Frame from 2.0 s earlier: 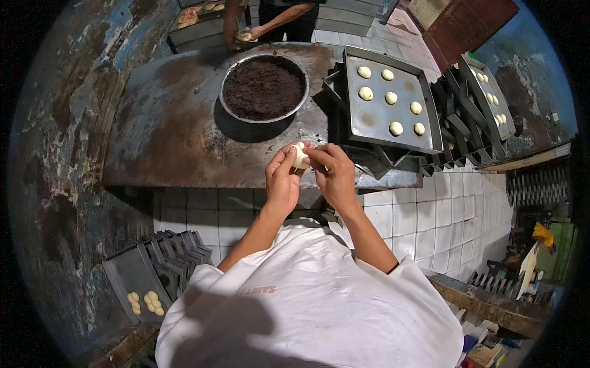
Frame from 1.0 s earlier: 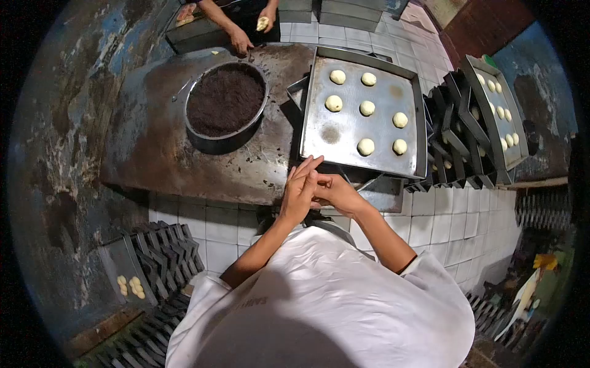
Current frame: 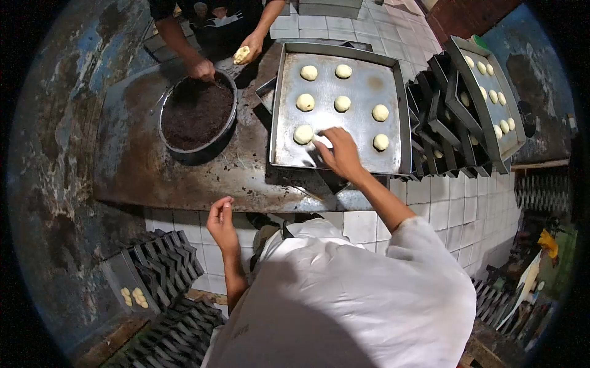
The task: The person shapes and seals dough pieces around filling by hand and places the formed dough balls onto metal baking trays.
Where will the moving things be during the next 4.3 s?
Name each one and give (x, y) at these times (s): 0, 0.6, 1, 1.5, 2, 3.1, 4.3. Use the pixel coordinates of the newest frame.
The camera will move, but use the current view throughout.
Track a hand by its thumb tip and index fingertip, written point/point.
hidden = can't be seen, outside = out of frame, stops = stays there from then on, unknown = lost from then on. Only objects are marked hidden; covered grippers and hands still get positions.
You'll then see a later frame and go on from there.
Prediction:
square metal baking tray: (339, 109) (354, 109) (367, 95) (359, 106) (483, 95) stops
pale dough ball: hidden hidden (337, 135) (357, 187) (302, 172) (166, 180) (258, 194)
left hand: (228, 203)/(231, 199) (334, 164)/(326, 158) (344, 132)/(335, 123) (332, 156)/(327, 151) (308, 172)/(303, 160) (156, 172)/(162, 172) (236, 178)/(251, 175)
right hand: (317, 144)/(321, 134) (359, 192)/(360, 187) (347, 135)/(350, 122) (365, 184)/(367, 179) (309, 160)/(313, 150) (185, 138)/(186, 137) (286, 208)/(290, 209)

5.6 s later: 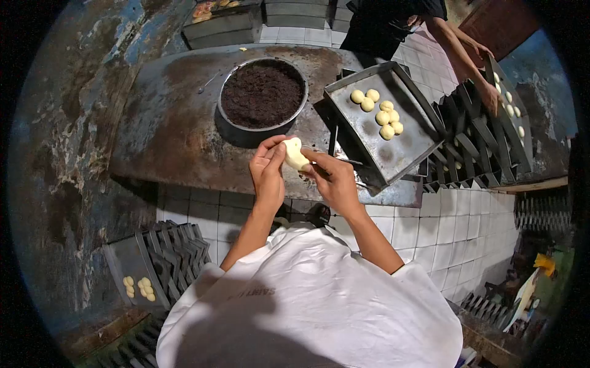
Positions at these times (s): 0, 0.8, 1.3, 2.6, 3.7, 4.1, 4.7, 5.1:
pale dough ball: (295, 154) (262, 153) (257, 155) (395, 153) (387, 153) stops
pale dough ball: (387, 132) (387, 132) (387, 132) (387, 132) (393, 130) (390, 158) (288, 167) (235, 156)
left hand: (284, 147)/(285, 138) (244, 156)/(263, 146) (241, 148)/(254, 140) (343, 169)/(345, 162) (347, 164)/(347, 161) (395, 152)/(394, 151) (282, 165)/(285, 157) (221, 152)/(230, 148)
right hand: (306, 173)/(307, 154) (267, 153)/(270, 146) (258, 164)/(261, 151) (394, 157)/(403, 140) (398, 133)/(399, 130) (405, 142)/(399, 146) (362, 186)/(362, 178) (276, 117)/(276, 114)

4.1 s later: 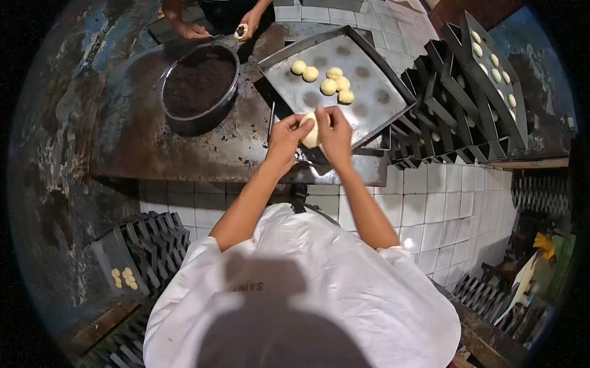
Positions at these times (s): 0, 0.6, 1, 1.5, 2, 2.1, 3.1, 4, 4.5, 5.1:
pale dough ball: (310, 131) (207, 152) (167, 147) (172, 137) (230, 135) (244, 140) (248, 153) (164, 148) (144, 162) (159, 149)
metal spoon: hidden hidden hidden (179, 111) (263, 152) (264, 144) hidden hidden hidden hidden
left hand: (312, 122)/(315, 121) (197, 152)/(204, 142) (154, 146)/(164, 140) (157, 133)/(166, 129) (211, 126)/(223, 120) (225, 130)/(238, 123) (232, 156)/(238, 143) (156, 153)/(159, 131) (129, 160)/(141, 143) (145, 145)/(154, 138)
right hand: (320, 109)/(320, 116) (302, 164)/(302, 156) (200, 103)/(200, 101) (185, 114)/(190, 113) (268, 157)/(270, 160) (272, 154)/(274, 158) (246, 171)/(247, 141) (168, 146)/(173, 138) (143, 156)/(147, 150) (160, 147)/(162, 140)

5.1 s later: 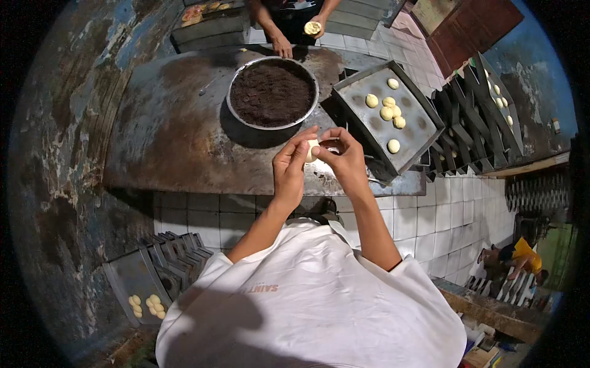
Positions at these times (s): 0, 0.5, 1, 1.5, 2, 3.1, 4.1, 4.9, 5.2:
pale dough ball: (312, 150) (356, 149) (412, 155) (418, 135) (422, 121) stops
pale dough ball: (399, 122) (399, 122) (399, 122) (399, 122) (399, 122) (359, 152) (253, 164) (353, 153) (366, 161)
left hand: (303, 142)/(314, 136) (356, 130)/(363, 137) (404, 149)/(400, 141) (321, 176)/(316, 171) (338, 175)/(335, 167) (361, 135)/(367, 135) (232, 152)/(239, 150) (343, 135)/(360, 136) (374, 142)/(380, 144)
right hand: (316, 147)/(318, 140) (367, 147)/(367, 140) (421, 155)/(413, 149) (429, 107)/(428, 109) (412, 115)/(414, 104) (377, 164)/(378, 159) (295, 116)/(300, 112) (377, 173)/(376, 172) (389, 149)/(375, 148)

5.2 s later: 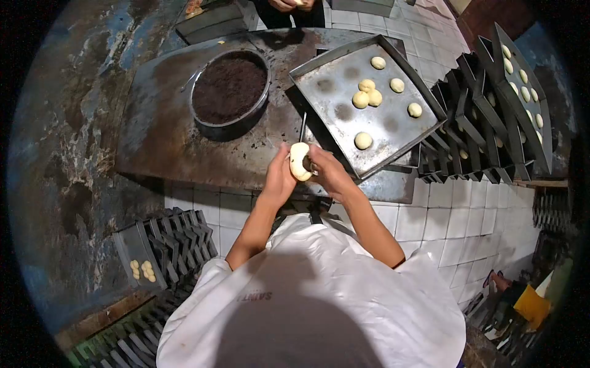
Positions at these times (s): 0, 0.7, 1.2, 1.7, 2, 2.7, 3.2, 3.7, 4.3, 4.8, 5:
pale dough ball: (301, 161) (268, 162) (229, 159) (216, 166) (219, 162) (290, 145) (339, 109) stops
pale dough ball: (360, 99) (360, 99) (360, 99) (360, 99) (360, 99) (360, 99) (360, 99) (360, 99) (357, 96) (305, 152) (267, 162)
left hand: (280, 144)/(301, 144) (249, 154)/(254, 146) (209, 154)/(217, 151) (195, 160)/(208, 151) (200, 157)/(211, 152) (278, 126)/(293, 131) (278, 150)/(282, 141) (250, 182)/(250, 177) (314, 120)/(314, 113) (288, 138)/(301, 135) (248, 148)/(261, 145)
right hand: (309, 151)/(300, 148) (275, 178)/(272, 160) (219, 169)/(218, 151) (205, 166)/(210, 156) (212, 170)/(212, 159) (292, 143)/(295, 135) (340, 122)/(339, 100) (324, 108)/(323, 91) (361, 96)/(363, 88) (316, 136)/(305, 145) (332, 173)/(335, 164)

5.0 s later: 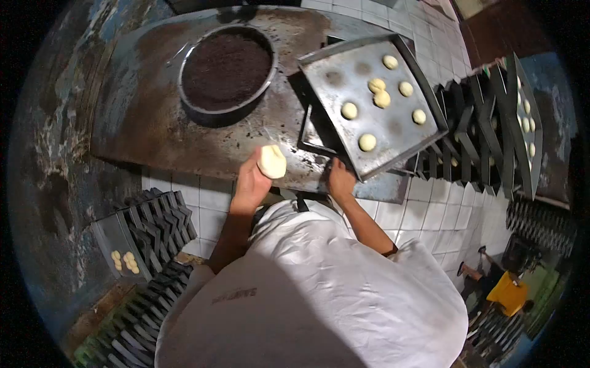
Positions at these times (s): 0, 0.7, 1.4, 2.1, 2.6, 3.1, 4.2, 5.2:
pale dough ball: (271, 162) (188, 152) (254, 143) (309, 173) (307, 169) (254, 165) (202, 167) (315, 171)
metal spoon: hidden (224, 103) (281, 157) hidden hidden hidden hidden hidden
left hand: (255, 149)/(268, 144) (158, 145)/(176, 139) (233, 129)/(243, 127) (283, 159)/(313, 157) (308, 188)/(306, 163) (227, 160)/(246, 153) (181, 160)/(196, 157) (324, 152)/(338, 170)
right hand: (333, 172)/(336, 162) (227, 97)/(235, 96) (284, 166)/(287, 165) (334, 174)/(335, 165) (316, 187)/(317, 156) (258, 186)/(259, 169) (190, 189)/(191, 172) (319, 166)/(316, 157)

